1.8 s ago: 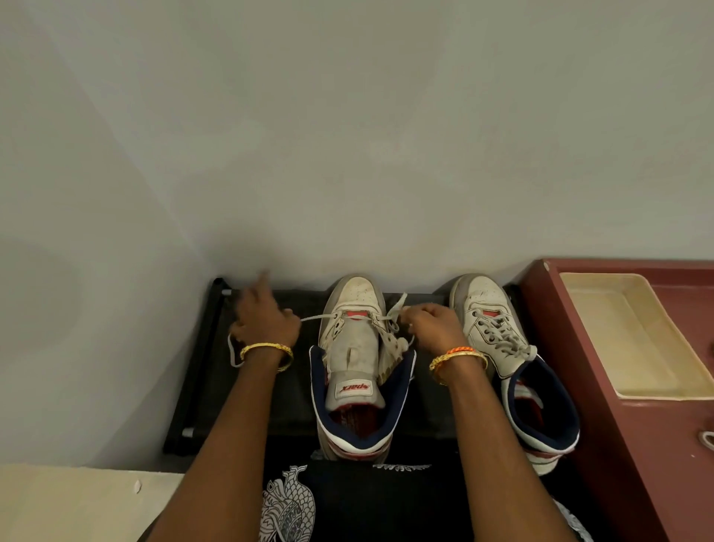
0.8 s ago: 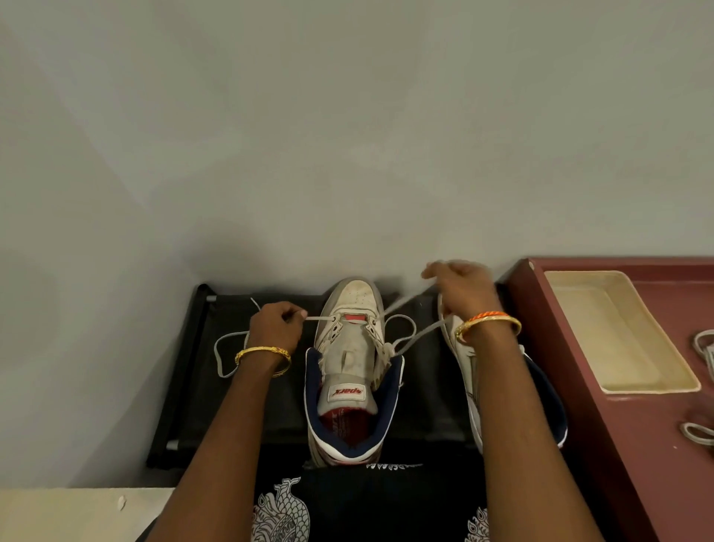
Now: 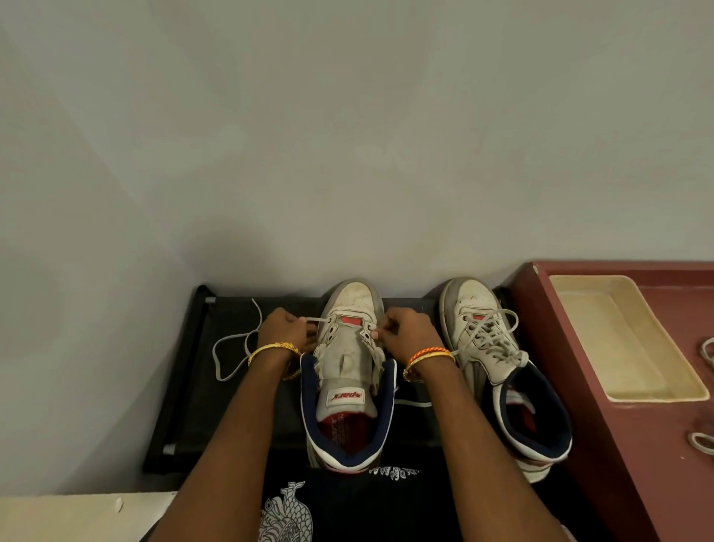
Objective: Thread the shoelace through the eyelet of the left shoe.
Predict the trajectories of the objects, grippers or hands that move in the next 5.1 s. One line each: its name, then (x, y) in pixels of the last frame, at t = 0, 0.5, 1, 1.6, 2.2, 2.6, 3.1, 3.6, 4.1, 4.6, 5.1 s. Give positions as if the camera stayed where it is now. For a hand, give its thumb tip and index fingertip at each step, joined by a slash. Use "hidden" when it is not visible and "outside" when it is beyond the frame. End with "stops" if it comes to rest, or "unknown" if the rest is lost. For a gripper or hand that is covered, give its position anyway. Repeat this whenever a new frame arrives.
white shoelace: (326, 321) (387, 292) (427, 137) outside hidden hidden hidden hidden hidden (366, 336) (308, 328)
left hand: (303, 319)/(305, 323) (298, 246)/(319, 250) outside unknown
right hand: (374, 331)/(384, 335) (399, 230)/(387, 239) outside unknown

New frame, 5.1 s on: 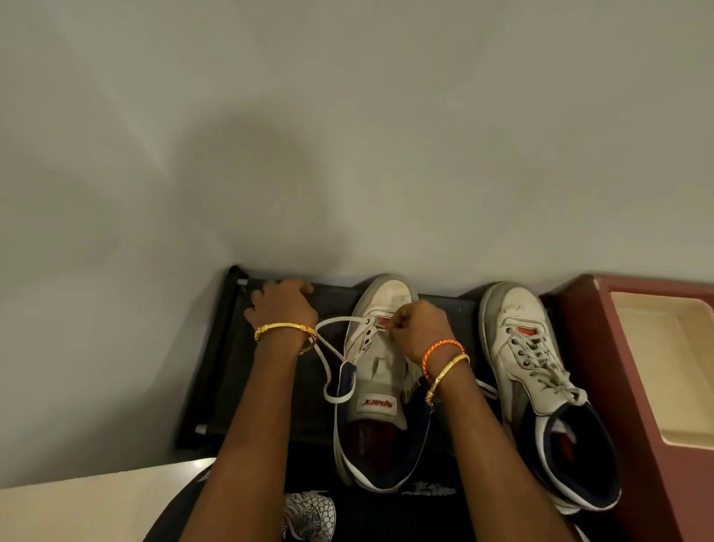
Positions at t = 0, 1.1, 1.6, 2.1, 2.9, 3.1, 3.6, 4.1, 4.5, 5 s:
white shoelace: (340, 324) (372, 333) (378, 335) (370, 329) (378, 332) (377, 331) (335, 325) (373, 330) (354, 326) (323, 323)
left hand: (312, 309)/(316, 289) (376, 340)/(370, 334) (377, 339)/(370, 330) (365, 324)/(361, 335) (365, 320)/(368, 313) (362, 324)/(360, 317) (263, 281)/(270, 275) (367, 325)/(366, 321) (339, 298)/(346, 300) (278, 260)/(286, 261)
right hand: (389, 325)/(385, 328) (378, 329)/(384, 327) (380, 327)/(389, 325) (372, 331)/(379, 324) (403, 347)/(404, 348) (400, 349)/(401, 343) (411, 360)/(411, 351) stops

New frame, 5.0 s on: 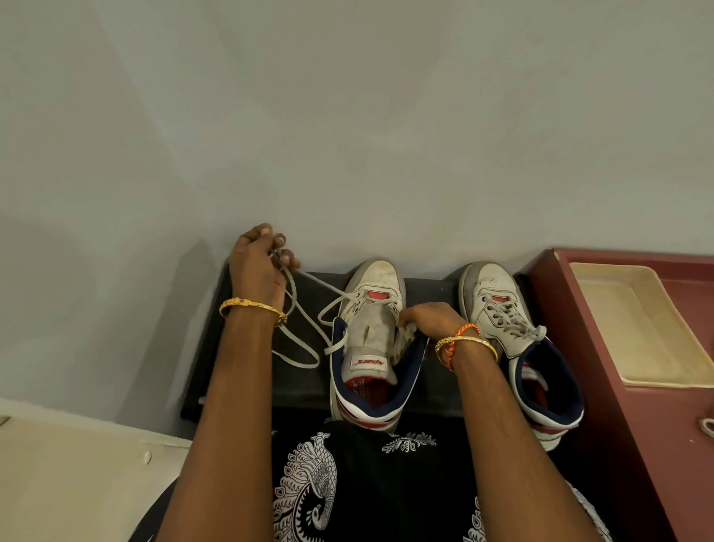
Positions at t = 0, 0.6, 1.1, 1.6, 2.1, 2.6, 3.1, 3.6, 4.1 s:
white shoelace: (318, 286) (345, 303) (338, 301) (346, 299) (349, 252) (352, 264) (347, 283) (369, 285) (284, 322)
left hand: (277, 231)/(285, 231) (333, 298)/(335, 312) (336, 291)/(350, 285) (351, 277)/(350, 297) (352, 207)/(363, 211) (248, 256)/(259, 253) (253, 268)/(236, 290) (337, 287)/(337, 287) (412, 261)/(410, 264)
right hand: (396, 320)/(397, 320) (401, 322)/(400, 323) (405, 297)/(406, 298) (402, 287)/(399, 286) (364, 240)/(352, 245) (442, 254)/(440, 262) (453, 278)/(448, 271) (431, 264)/(429, 266) (390, 279)/(391, 269)

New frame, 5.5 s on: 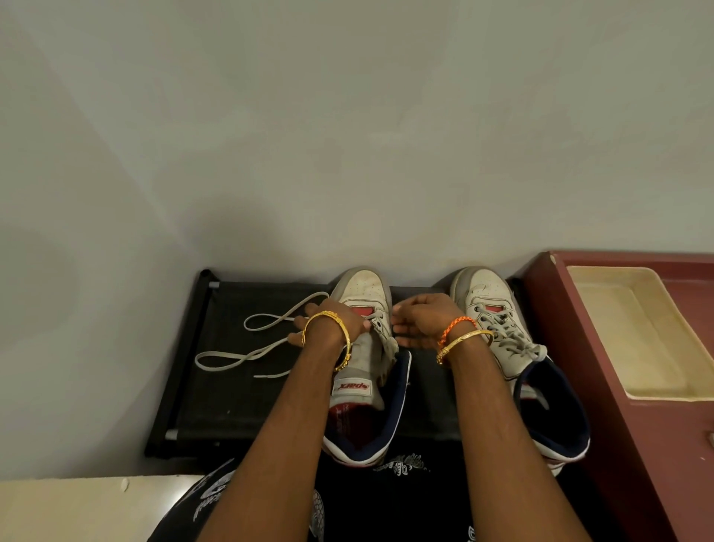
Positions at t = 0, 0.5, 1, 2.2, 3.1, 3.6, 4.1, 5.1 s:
white shoelace: (268, 341) (271, 337) (275, 334) (390, 315) (317, 325) (408, 308) (361, 321) (402, 309)
right hand: (392, 312)/(392, 312) (386, 319)/(383, 319) (394, 327)/(391, 329) (435, 294)/(431, 295) (380, 320)/(389, 342) (463, 219)/(462, 244) (379, 320)/(392, 331) (420, 312)/(425, 311)

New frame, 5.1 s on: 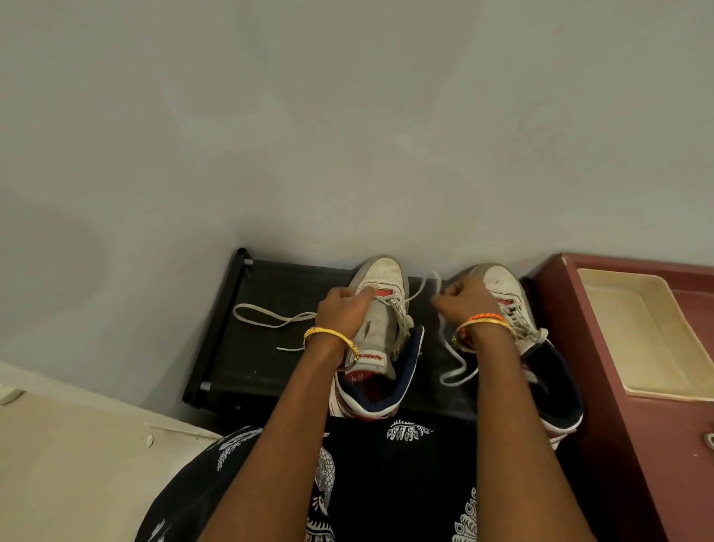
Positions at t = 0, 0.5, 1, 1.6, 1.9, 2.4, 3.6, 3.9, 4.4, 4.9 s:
white shoelace: (418, 293) (387, 300) (403, 303) (394, 303) (393, 302) (369, 298) (356, 297) (359, 296) (300, 282) (361, 304)
left hand: (368, 289)/(359, 293) (359, 301)/(352, 303) (351, 290)/(340, 288) (369, 309)/(363, 300) (366, 310)/(359, 303) (342, 309)/(347, 301) (345, 304)/(349, 306) (349, 298)/(342, 309) (220, 261)/(233, 256) (362, 303)/(350, 312)
right hand: (434, 296)/(439, 296) (398, 303)/(404, 310) (442, 297)/(457, 284) (424, 276)/(416, 294) (414, 288)/(402, 305) (380, 297)/(375, 291) (368, 300)/(367, 290) (361, 303)/(369, 281) (391, 325)/(404, 305) (394, 320)/(396, 312)

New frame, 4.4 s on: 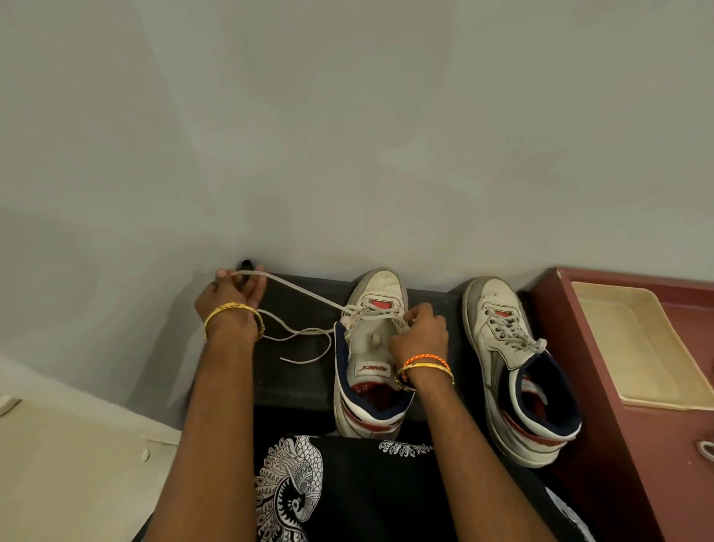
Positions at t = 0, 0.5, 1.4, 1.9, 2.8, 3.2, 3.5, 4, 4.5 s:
white shoelace: (307, 294) (365, 316) (323, 333) (323, 318) (357, 316) (332, 302) (340, 274) (349, 293) (386, 305)
left hand: (230, 272)/(243, 268) (367, 315)/(354, 323) (318, 294)/(320, 304) (306, 308)/(313, 315) (354, 312)/(348, 319) (371, 247)/(390, 260) (298, 224)/(316, 223) (257, 271)/(270, 278) (389, 298)/(389, 296)
right hand: (395, 336)/(407, 316) (398, 331)/(400, 323) (403, 334)/(403, 328) (404, 333)/(403, 330) (401, 323)/(402, 324) (361, 287)/(354, 274) (410, 256)/(399, 255) (477, 300)/(465, 296) (394, 298)/(396, 299)

